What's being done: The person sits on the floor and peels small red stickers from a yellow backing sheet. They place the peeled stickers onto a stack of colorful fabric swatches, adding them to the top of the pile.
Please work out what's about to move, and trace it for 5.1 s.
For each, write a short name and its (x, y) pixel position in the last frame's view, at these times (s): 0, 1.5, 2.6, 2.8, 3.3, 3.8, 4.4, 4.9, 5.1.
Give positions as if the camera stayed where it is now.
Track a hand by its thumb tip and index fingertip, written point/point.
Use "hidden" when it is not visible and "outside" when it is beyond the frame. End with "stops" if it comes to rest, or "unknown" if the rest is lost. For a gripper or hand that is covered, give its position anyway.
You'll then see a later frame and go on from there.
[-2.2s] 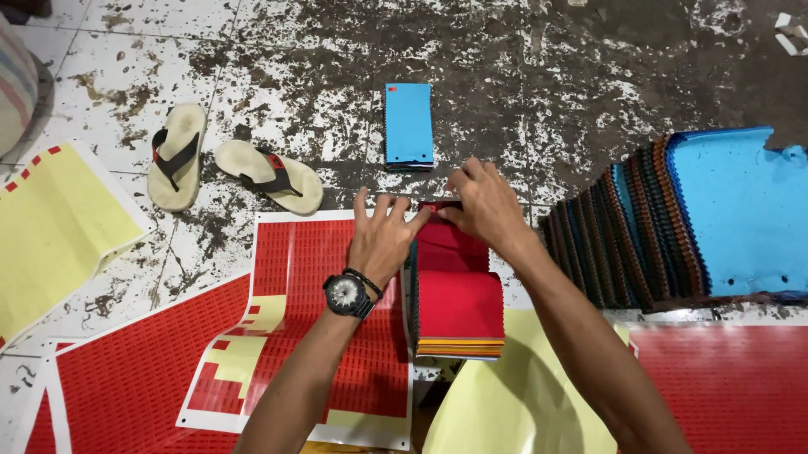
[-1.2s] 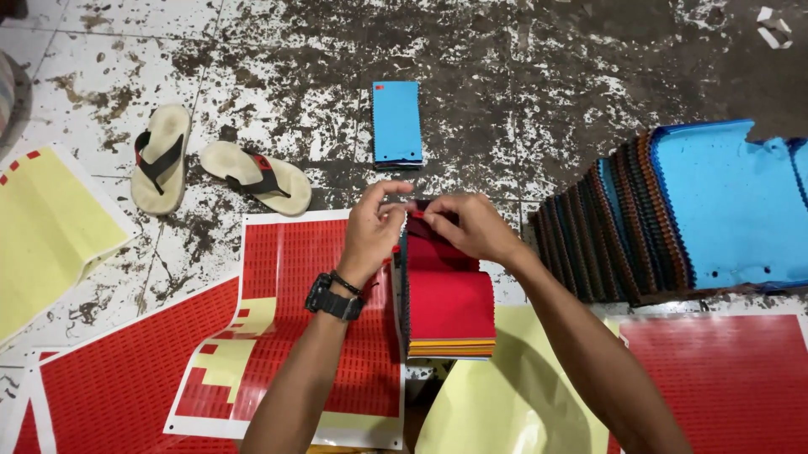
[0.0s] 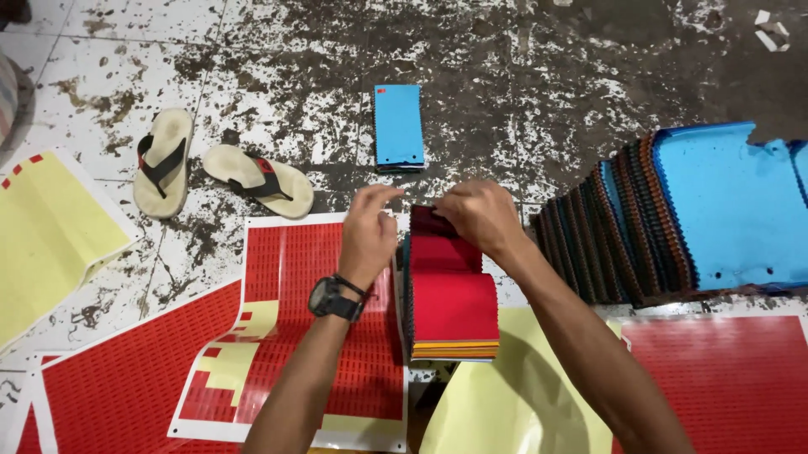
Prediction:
small red sticker: hidden hidden hidden hidden (426, 235) (424, 212) (423, 214) (424, 213) hidden
left hand: (383, 217)/(404, 194) (386, 225)/(405, 214) (397, 231)/(418, 212) (390, 224)/(407, 205) (430, 188)/(439, 181) (397, 209)/(401, 203) (405, 225)/(419, 217) (393, 223)/(409, 206) (389, 204)/(396, 192)
right hand: (444, 204)/(449, 215) (435, 220)/(432, 219) (448, 208)/(456, 214) (454, 211)/(459, 222) (434, 240)/(426, 235) (434, 218)/(430, 219) (432, 222)/(431, 222) (446, 210)/(450, 213) (454, 244)/(455, 242)

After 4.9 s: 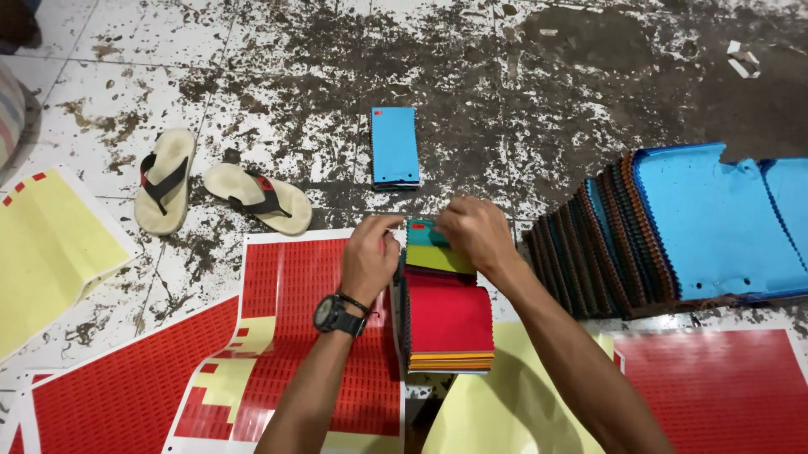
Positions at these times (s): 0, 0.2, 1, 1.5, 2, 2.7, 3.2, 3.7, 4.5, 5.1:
small red sticker: hidden hidden hidden hidden hidden hidden (417, 253) (422, 229) hidden hidden
left hand: (388, 237)/(404, 221) (384, 219)/(391, 207) (379, 196)/(383, 191) (394, 243)/(408, 234) (400, 241)/(418, 232) (376, 225)/(383, 204) (418, 189)/(427, 185) (393, 213)/(393, 205) (399, 242)/(415, 233) (390, 238)/(404, 221)
right hand: (439, 224)/(444, 227) (447, 257)/(448, 255) (433, 235)/(430, 237) (427, 234)/(423, 235) (434, 241)/(435, 228) (444, 258)/(442, 257) (428, 258)/(421, 253) (433, 236)/(430, 238) (427, 239)/(429, 235) (444, 226)/(452, 233)

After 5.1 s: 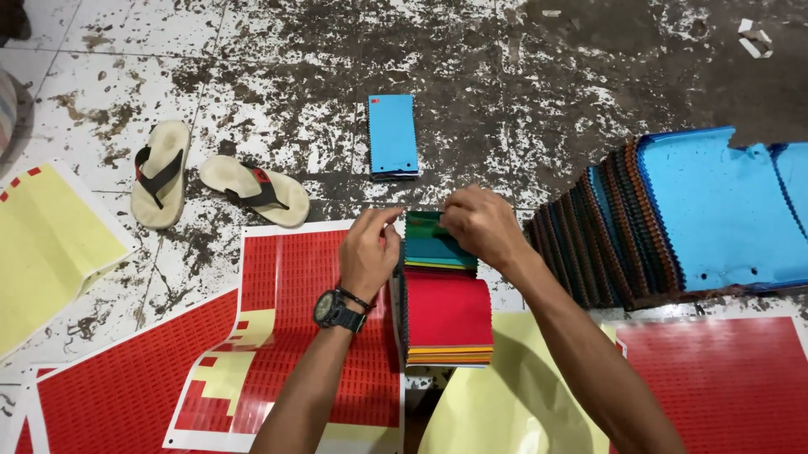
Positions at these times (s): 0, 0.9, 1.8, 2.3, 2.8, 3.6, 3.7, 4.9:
left hand: (386, 231)/(401, 213) (399, 237)/(405, 215) (408, 246)/(422, 230) (414, 246)/(425, 233) (413, 245)/(424, 232) (394, 242)/(420, 222) (389, 239)/(408, 216) (409, 244)/(417, 225)
right hand: (442, 217)/(451, 225) (448, 237)/(430, 215) (463, 291)/(449, 285) (455, 338)/(447, 332) (435, 354)/(438, 329) (453, 246)/(441, 244) (446, 225)/(438, 223) (445, 364)/(422, 314)

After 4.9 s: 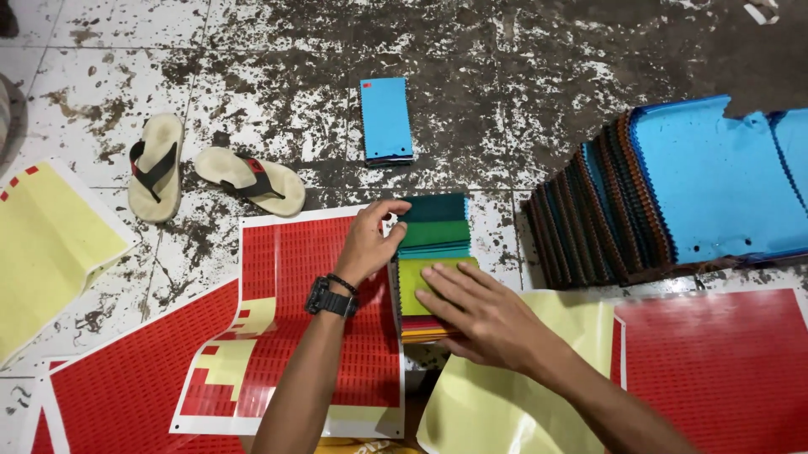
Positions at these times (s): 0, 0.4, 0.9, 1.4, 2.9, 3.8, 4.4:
partly peeled red sticker sheet: (298, 323) (298, 323) (298, 323) (298, 323) (336, 291) stops
left hand: (402, 227)/(410, 207) (407, 236)/(414, 228) (411, 240)/(424, 230) (440, 232)/(446, 225) (290, 415)/(285, 372) (312, 415)/(303, 391) (313, 422)/(308, 419)
right hand: (440, 343)/(416, 294) (445, 327)/(429, 312) (446, 326)/(431, 317) (455, 356)/(454, 322) (337, 428)/(329, 385) (321, 416)/(320, 410) (331, 414)/(325, 381)

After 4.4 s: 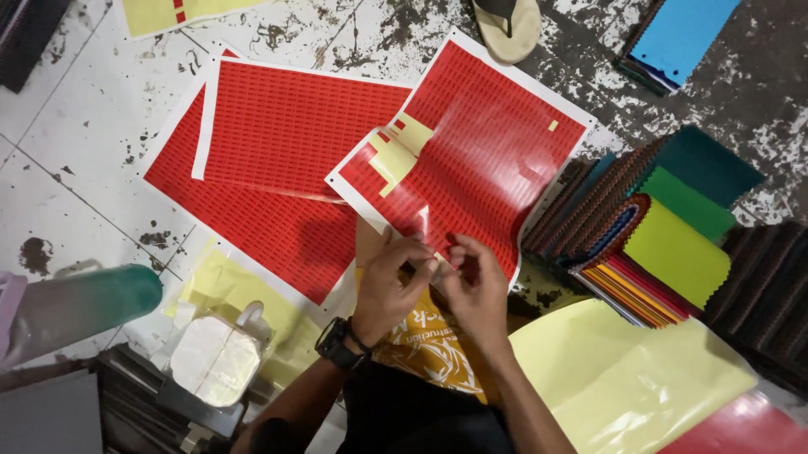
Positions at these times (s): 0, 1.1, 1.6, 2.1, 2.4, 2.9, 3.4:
left hand: (439, 263)/(435, 257) (402, 239)/(393, 214) (400, 251)/(395, 216) (403, 264)/(380, 223) (394, 251)/(366, 212) (397, 249)/(374, 212) (402, 265)/(372, 221)
right hand: (443, 266)/(457, 237) (408, 267)/(416, 260) (409, 269)/(410, 268) (416, 277)/(423, 252) (405, 258)/(414, 248) (408, 255)/(420, 245) (406, 271)/(415, 254)

